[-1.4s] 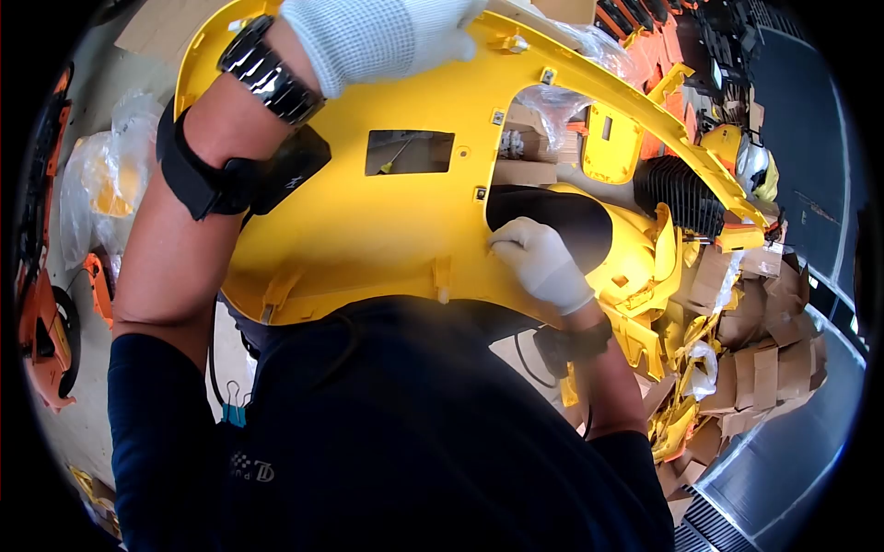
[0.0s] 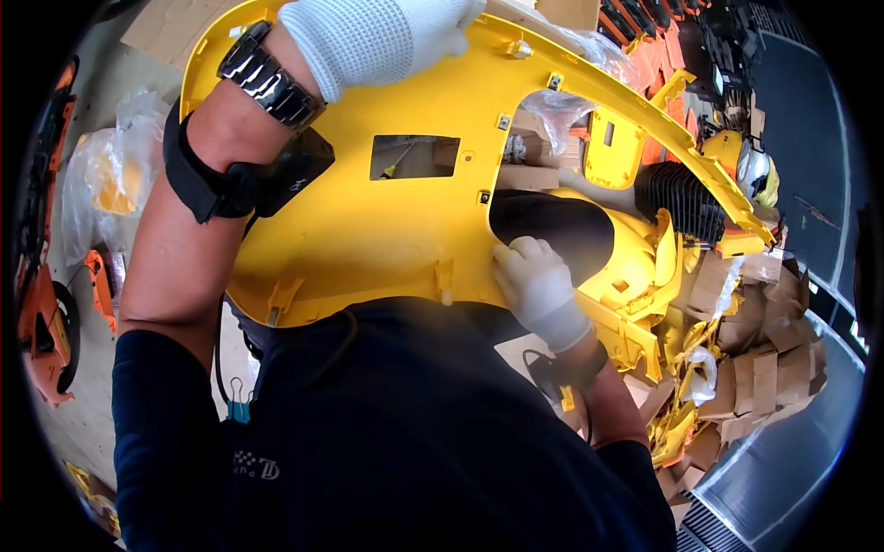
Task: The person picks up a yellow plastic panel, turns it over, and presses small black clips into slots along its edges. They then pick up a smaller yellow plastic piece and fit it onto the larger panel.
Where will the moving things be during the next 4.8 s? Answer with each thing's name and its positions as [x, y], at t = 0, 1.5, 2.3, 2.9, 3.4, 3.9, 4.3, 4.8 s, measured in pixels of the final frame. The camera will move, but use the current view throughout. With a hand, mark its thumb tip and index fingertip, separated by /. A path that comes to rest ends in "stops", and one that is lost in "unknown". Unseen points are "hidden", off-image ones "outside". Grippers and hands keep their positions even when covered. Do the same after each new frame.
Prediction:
large yellow U-shaped plastic panel: [403, 204] outside outside outside outside outside outside [403, 42]
small yellow notched plastic piece: hidden hidden hidden [483, 33] outside [613, 23] [598, 74] [443, 119]
left hand: [457, 34]/[439, 19] outside outside outside outside outside outside outside
right hand: [501, 269]/[500, 251] outside [474, 9]/[467, 2] [473, 13]/[470, 6] outside [654, 15]/[648, 5] [629, 11]/outside [436, 30]/[441, 1]

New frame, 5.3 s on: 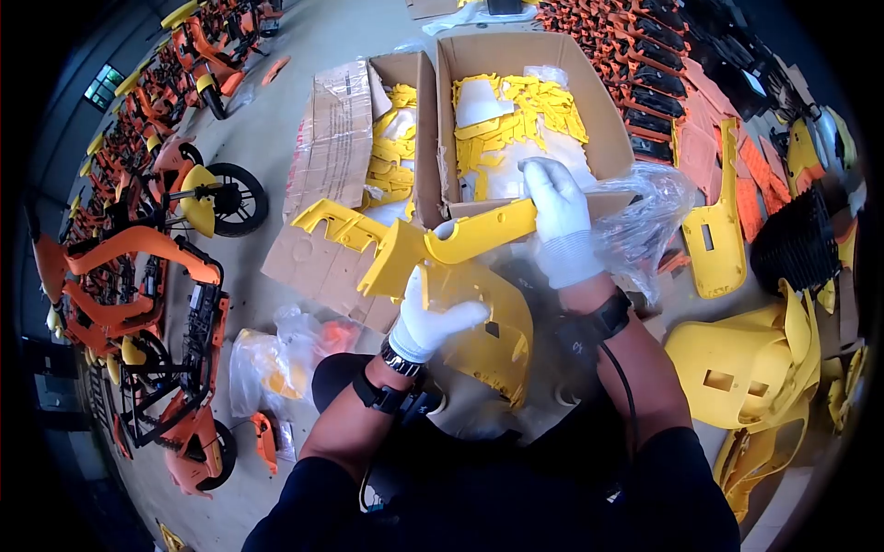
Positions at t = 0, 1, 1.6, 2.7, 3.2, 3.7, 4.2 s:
large yellow U-shaped plastic panel: [463, 297] [449, 319] [454, 316] [444, 318] [432, 314] [424, 325] [434, 332]
small yellow notched plastic piece: [481, 232] [445, 253] [450, 251] [421, 253] [418, 247] stops
left hand: [488, 312]/[459, 224] [439, 273]/[427, 223] [442, 275]/[426, 221] [422, 265]/[392, 208] [418, 264]/[393, 205] [430, 263]/[395, 210] [436, 260]/[391, 208]
right hand: [529, 166]/[520, 165] [480, 268]/[469, 259] [476, 257]/[455, 253] [453, 284]/[434, 246] [459, 278]/[442, 244] [456, 285]/[440, 252] [458, 288]/[445, 258]

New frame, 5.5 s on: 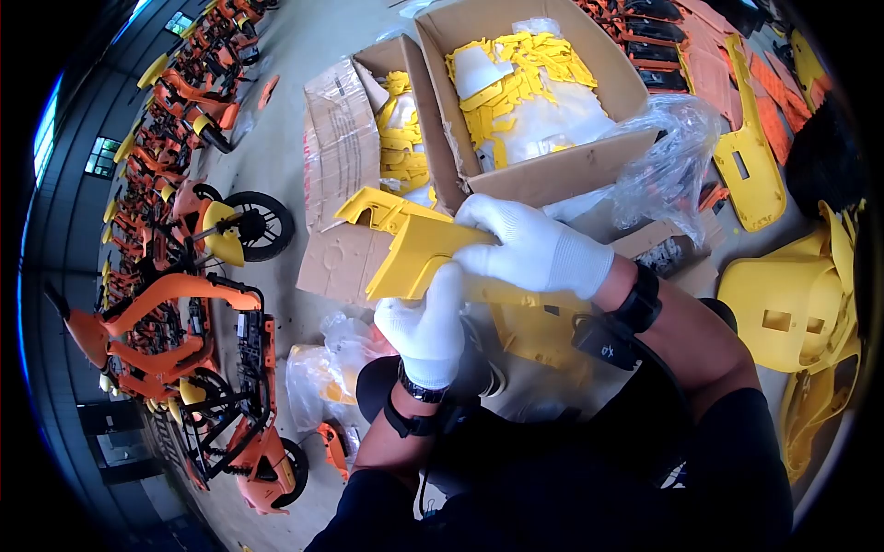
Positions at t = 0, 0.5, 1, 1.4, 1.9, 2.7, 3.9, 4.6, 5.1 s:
large yellow U-shaped plastic panel: [490, 293] [515, 308] [525, 312] [514, 295] [523, 290] [523, 307] [507, 334] [502, 337] [496, 305]
small yellow notched plastic piece: [467, 280] [489, 291] [496, 294] [435, 282] [430, 263] [422, 286] [493, 204] [475, 206] [474, 229]
left hand: [445, 269]/[432, 249] [460, 274]/[446, 243] [457, 267]/[450, 240] [386, 256]/[386, 235] [460, 265]/[435, 239] [484, 286]/[447, 241] [501, 251]/[454, 203] [486, 235]/[460, 211] [468, 243]/[465, 229]
right hand: [461, 256]/[459, 232] [469, 259]/[457, 232] [474, 261]/[464, 235] [496, 280]/[482, 242] [498, 273]/[493, 240] [497, 280]/[494, 250] [500, 194]/[480, 187] [487, 204]/[469, 203] [483, 224]/[469, 203]

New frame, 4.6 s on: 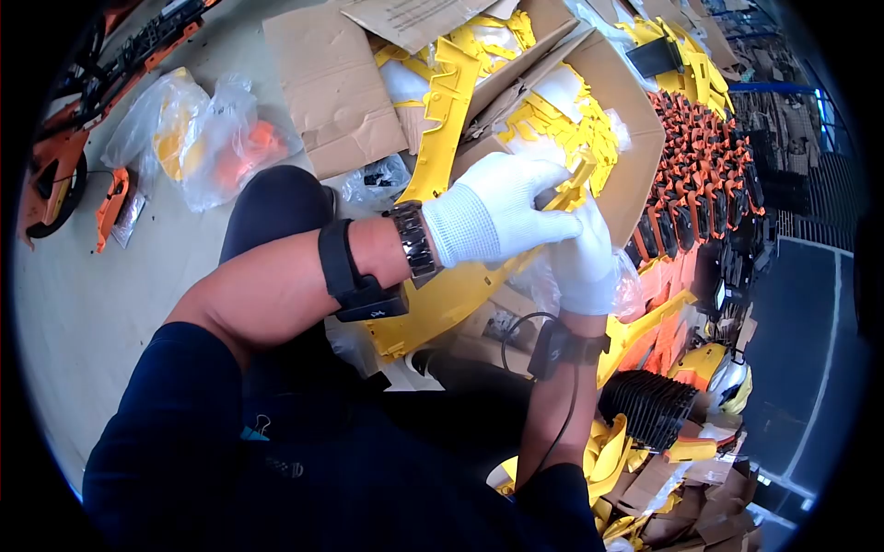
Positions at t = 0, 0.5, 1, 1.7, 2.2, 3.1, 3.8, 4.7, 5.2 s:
large yellow U-shaped plastic panel: [453, 283] [494, 261] [497, 264] [488, 268] [502, 273] [475, 260] [477, 277] [473, 288] [548, 244]
small yellow notched plastic piece: [569, 193] [547, 200] [548, 223] [541, 214] [539, 208] [521, 205] [512, 206] [528, 207] [688, 334]
left hand: [574, 225]/[562, 182] [559, 212]/[550, 195] [536, 216]/[547, 190] [530, 220]/[520, 214] [529, 222]/[519, 213] [521, 218]/[505, 210] [502, 231]/[493, 221] [532, 253]/[508, 239] outside/[427, 6]
right hand: [569, 200]/[547, 176] [550, 204]/[545, 175] [566, 212]/[566, 169] [552, 218]/[561, 175] [548, 226]/[560, 176] [524, 230]/[521, 200] [523, 230]/[520, 202] [533, 231]/[528, 210] [714, 303]/[683, 302]

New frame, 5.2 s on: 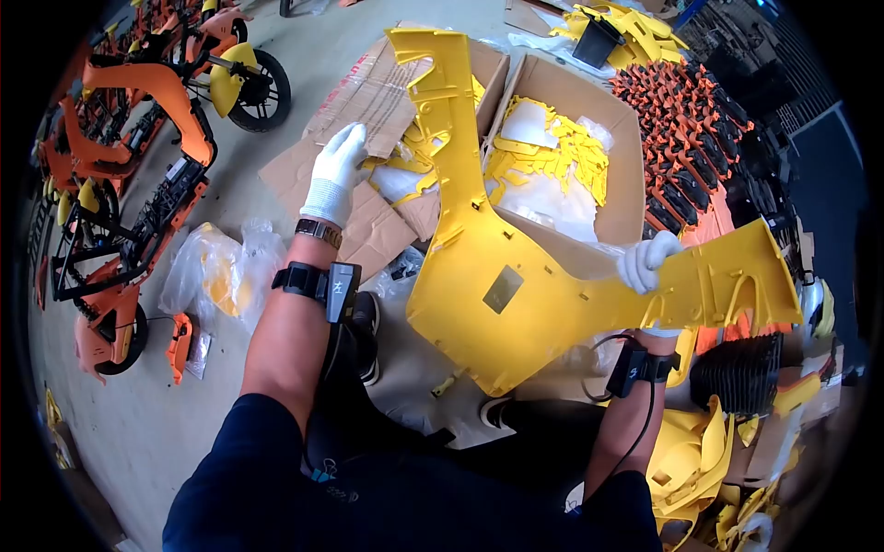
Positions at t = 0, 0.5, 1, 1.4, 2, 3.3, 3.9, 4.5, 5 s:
large yellow U-shaped plastic panel: [511, 276] [513, 307] [534, 289] [547, 275] [549, 289] [535, 267] [508, 289] [449, 277] [522, 319]
small yellow notched plastic piece: hidden hidden hidden hidden [408, 201] [418, 156] [483, 161] [437, 182] [529, 292]
left hand: [358, 127]/[361, 130] [424, 151]/[413, 157] [397, 193]/[398, 191] [410, 196]/[406, 195] [382, 170]/[387, 167] [418, 157]/[420, 150] [465, 234]/[506, 191] [482, 236]/[469, 199] [544, 243]/[540, 242]
right hand: [688, 250]/[658, 266] [682, 262]/[660, 270] [680, 267]/[664, 282] [668, 253]/[654, 272] [687, 300]/[663, 312] [659, 271]/[643, 285] [667, 256]/[641, 269] [604, 274]/[585, 264] [570, 264]/[568, 238]

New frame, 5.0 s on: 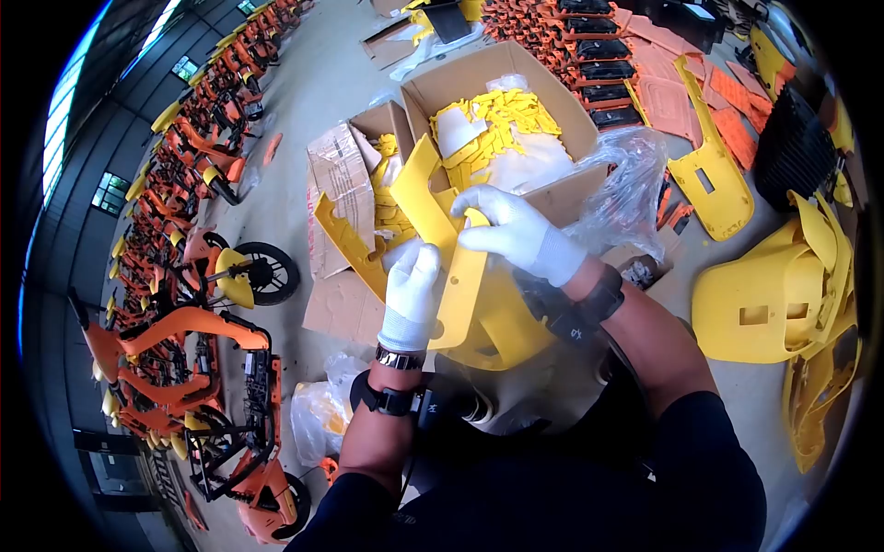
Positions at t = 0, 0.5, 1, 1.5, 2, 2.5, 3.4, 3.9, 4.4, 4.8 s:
large yellow U-shaped plastic panel: [477, 304] [440, 276] [426, 287] [416, 291] [437, 297] [436, 297] [434, 305] [441, 295] [440, 306] [439, 306]
small yellow notched plastic piece: [461, 283] [444, 209] [432, 235] [426, 253] [428, 228] [417, 227] [411, 262] [422, 259] [425, 257] [423, 288]
left hand: [433, 246]/[450, 240] [397, 236]/[406, 223] [388, 238]/[395, 222] [395, 221]/[392, 206] [433, 245]/[430, 231] [435, 250]/[420, 229] [418, 297]/[415, 263] [453, 298]/[433, 254] [438, 282]/[415, 247] [413, 271]/[388, 231]
right hand: [467, 241]/[456, 222] [483, 224]/[489, 212] [450, 250]/[454, 252] [444, 273]/[456, 267] [457, 261]/[460, 249] [445, 276]/[452, 260] [453, 300]/[453, 297] [451, 298]/[451, 292] [446, 303]/[453, 290] [449, 277]/[433, 265]

